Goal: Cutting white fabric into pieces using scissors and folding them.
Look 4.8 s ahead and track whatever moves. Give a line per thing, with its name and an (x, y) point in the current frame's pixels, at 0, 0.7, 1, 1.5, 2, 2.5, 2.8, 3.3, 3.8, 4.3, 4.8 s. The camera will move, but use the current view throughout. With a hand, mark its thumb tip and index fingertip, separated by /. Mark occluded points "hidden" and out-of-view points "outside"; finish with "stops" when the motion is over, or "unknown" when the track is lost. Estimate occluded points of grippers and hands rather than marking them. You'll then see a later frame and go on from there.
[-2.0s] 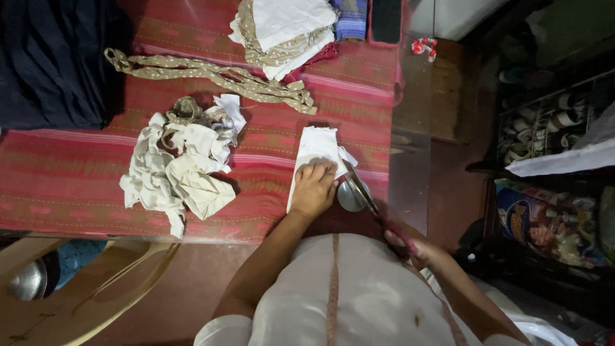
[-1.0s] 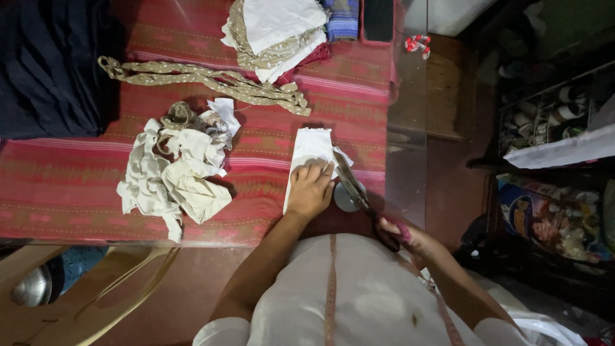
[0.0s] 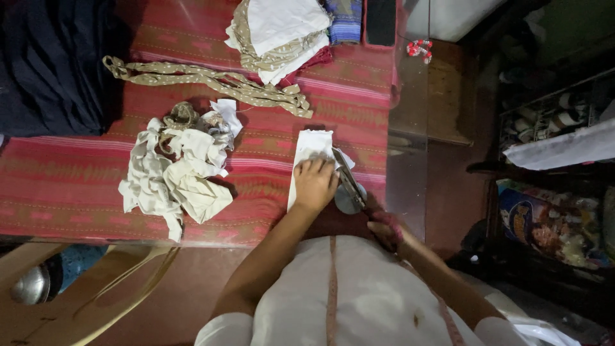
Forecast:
large scissors with pink and black handles: (365, 204) (364, 204) (364, 204) (376, 211) (377, 213) (365, 205) (363, 203) (367, 205) (361, 206) (367, 198) (369, 193)
left hand: (338, 174)/(334, 163) (331, 174)/(333, 169) (332, 174)/(333, 170) (338, 179)/(337, 164) (335, 185)/(335, 169) (337, 185)/(335, 170) (336, 186)/(337, 173) (339, 179)/(336, 174) (336, 180)/(337, 177) (338, 179)/(338, 178) (341, 182)/(341, 183)
right hand: (368, 230)/(370, 228) (375, 216)/(376, 237) (369, 223)/(375, 235) (380, 231)/(383, 230) (383, 232)/(389, 233) (354, 224)/(362, 205) (351, 227)/(365, 205) (371, 216)/(378, 230) (345, 212)/(356, 213) (367, 213)/(373, 214) (371, 201)/(374, 202)

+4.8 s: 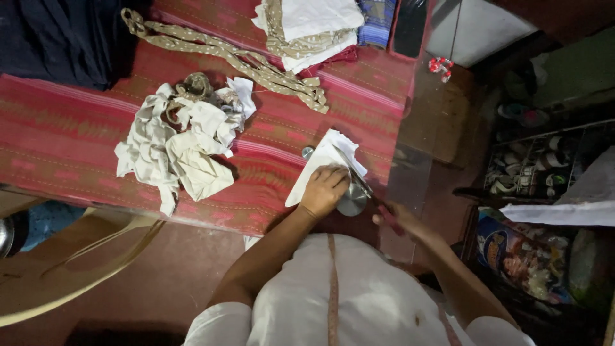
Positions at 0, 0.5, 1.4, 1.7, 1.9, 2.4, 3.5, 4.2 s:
large scissors with pink and black handles: (372, 195) (372, 190) (373, 184) (369, 180) (369, 180) (404, 199) (374, 152) (375, 145)
small folded white fabric piece: (322, 161) (321, 162) (318, 171) (318, 170) (319, 171) (312, 173) (327, 178) (314, 168)
small white fabric offcut: hidden hidden (352, 154) (352, 154) (352, 154) (365, 159) (207, 116) (207, 116)
left hand: (350, 180)/(350, 180) (351, 180)/(350, 182) (353, 187)/(349, 191) (354, 189)/(349, 191) (354, 191)/(349, 193) (362, 156)/(365, 151) (306, 192)/(301, 183) (306, 188)/(308, 178)
right hand: (374, 203)/(375, 205) (379, 207)/(386, 216) (377, 210)/(385, 200) (375, 210)/(388, 205) (375, 207)/(389, 203) (407, 219)/(411, 233) (362, 184)/(378, 177) (329, 189)/(328, 178)

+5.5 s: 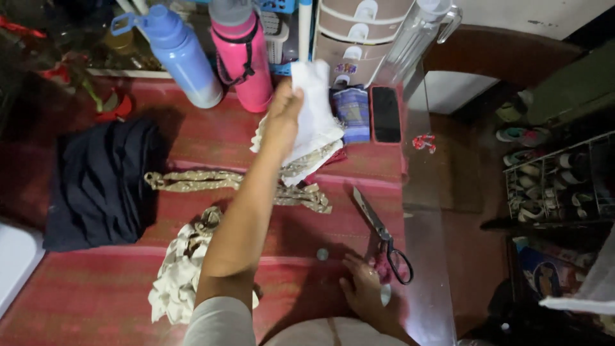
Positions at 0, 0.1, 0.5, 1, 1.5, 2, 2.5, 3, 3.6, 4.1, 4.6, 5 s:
small folded white fabric piece: (312, 104) (299, 92) (302, 123) stops
small white fabric offcut: (224, 250) (224, 250) (224, 250) (224, 250) (224, 250) (224, 250) (226, 258) (214, 267) (154, 340) hidden hidden hidden
long cream-white fabric piece: (223, 288) (223, 288) (223, 288) (223, 288) (223, 288) (223, 288) (223, 288) (226, 284) (228, 281) (237, 274) (223, 268) (236, 264)
left hand: (300, 91)/(305, 78) (290, 80)/(295, 70) (315, 153)/(324, 140) (338, 145)/(334, 128) (323, 199)/(314, 179) outside outside (259, 313)/(247, 303) (228, 307)/(226, 304) (211, 237)/(207, 231) (231, 281)/(224, 276) (256, 289)/(253, 288)
right hand: (343, 279)/(343, 262) (341, 281)/(342, 263) (338, 280)/(339, 264) (337, 280)/(340, 264) (340, 275)/(339, 261) (321, 274)/(325, 262) (238, 247)/(228, 235) (226, 232)/(214, 228) (249, 328)/(224, 314) outside outside (297, 320)/(280, 274)

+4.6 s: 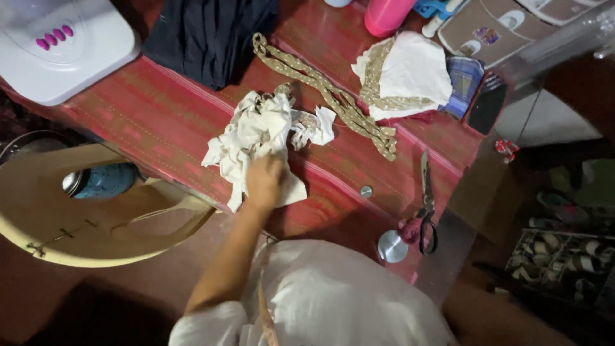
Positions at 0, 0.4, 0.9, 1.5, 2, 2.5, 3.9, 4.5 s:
large scissors with pink and black handles: (427, 207) (427, 207) (427, 207) (427, 207) (427, 207) (427, 207) (427, 207) (482, 175)
long cream-white fabric piece: (277, 159) (295, 158) (384, 195) (375, 192) (374, 192) (372, 191) (367, 171) (355, 183)
bunch of white and tan fabric scraps: (252, 137) (252, 137) (258, 134) (263, 134) (243, 141) (245, 118) (256, 122) (256, 122)
left hand: (286, 169)/(281, 162) (308, 185)/(305, 183) (281, 153)/(251, 131) (321, 122)/(306, 102) (272, 151)/(248, 121) (250, 136)/(257, 112) (348, 196)/(353, 171) (335, 212)/(341, 186)
right hand: outside/(465, 338) (340, 223)/(345, 179) (431, 221)/(427, 205) (400, 228)/(395, 212) (398, 226)/(394, 211) (383, 223)/(385, 213) (389, 214)/(402, 194) (444, 190)/(464, 178)

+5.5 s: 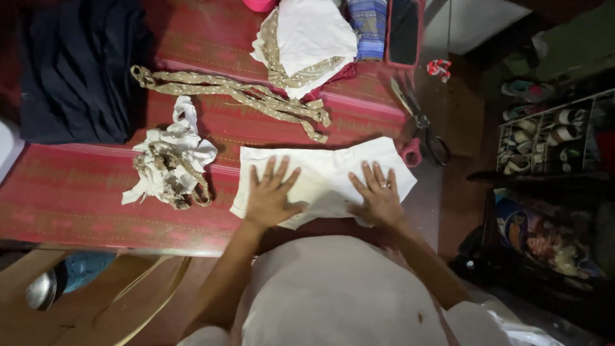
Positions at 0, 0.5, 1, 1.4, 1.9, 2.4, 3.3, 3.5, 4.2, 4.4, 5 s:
long cream-white fabric piece: (324, 181) (326, 179) (296, 177) (293, 181) (316, 177) (316, 176) (316, 178) (319, 176) (350, 173) stops
left hand: (307, 206)/(302, 170) (335, 212)/(338, 177) (263, 169)/(286, 164) (275, 190)/(269, 168) (295, 204)/(294, 172) (292, 198)/(286, 172) (316, 198)/(319, 174) (315, 204)/(314, 178) (306, 179)/(306, 174) (306, 188)/(308, 175) (308, 205)/(309, 182)
right hand: (347, 205)/(349, 171) (395, 192)/(412, 187) (300, 210)/(299, 186) (317, 220)/(305, 194) (355, 191)/(349, 186) (354, 188)/(355, 176) (337, 214)/(332, 211) (354, 197)/(347, 197) (330, 208)/(329, 196) (311, 210)/(315, 207) (320, 197)/(322, 196)

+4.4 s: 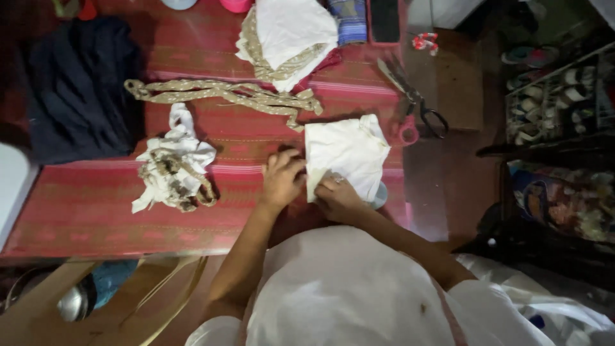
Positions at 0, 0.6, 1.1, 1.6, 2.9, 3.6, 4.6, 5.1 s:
large scissors with pink and black handles: (413, 98) (413, 98) (413, 98) (413, 98) (423, 118) (409, 249) (396, 219) (398, 218)
left hand: (305, 178)/(306, 165) (310, 194)/(308, 172) (329, 167)/(336, 155) (345, 170)/(331, 145) (382, 169)/(378, 141) (375, 196)/(375, 188) (380, 185)/(381, 182) (378, 184)/(377, 187)
right hand: (313, 199)/(316, 196) (320, 185)/(322, 183) (326, 195)/(327, 184) (404, 172)/(408, 161) (418, 135)/(430, 134) (417, 267)/(417, 270) (388, 236)/(389, 230) (395, 237)/(403, 247)

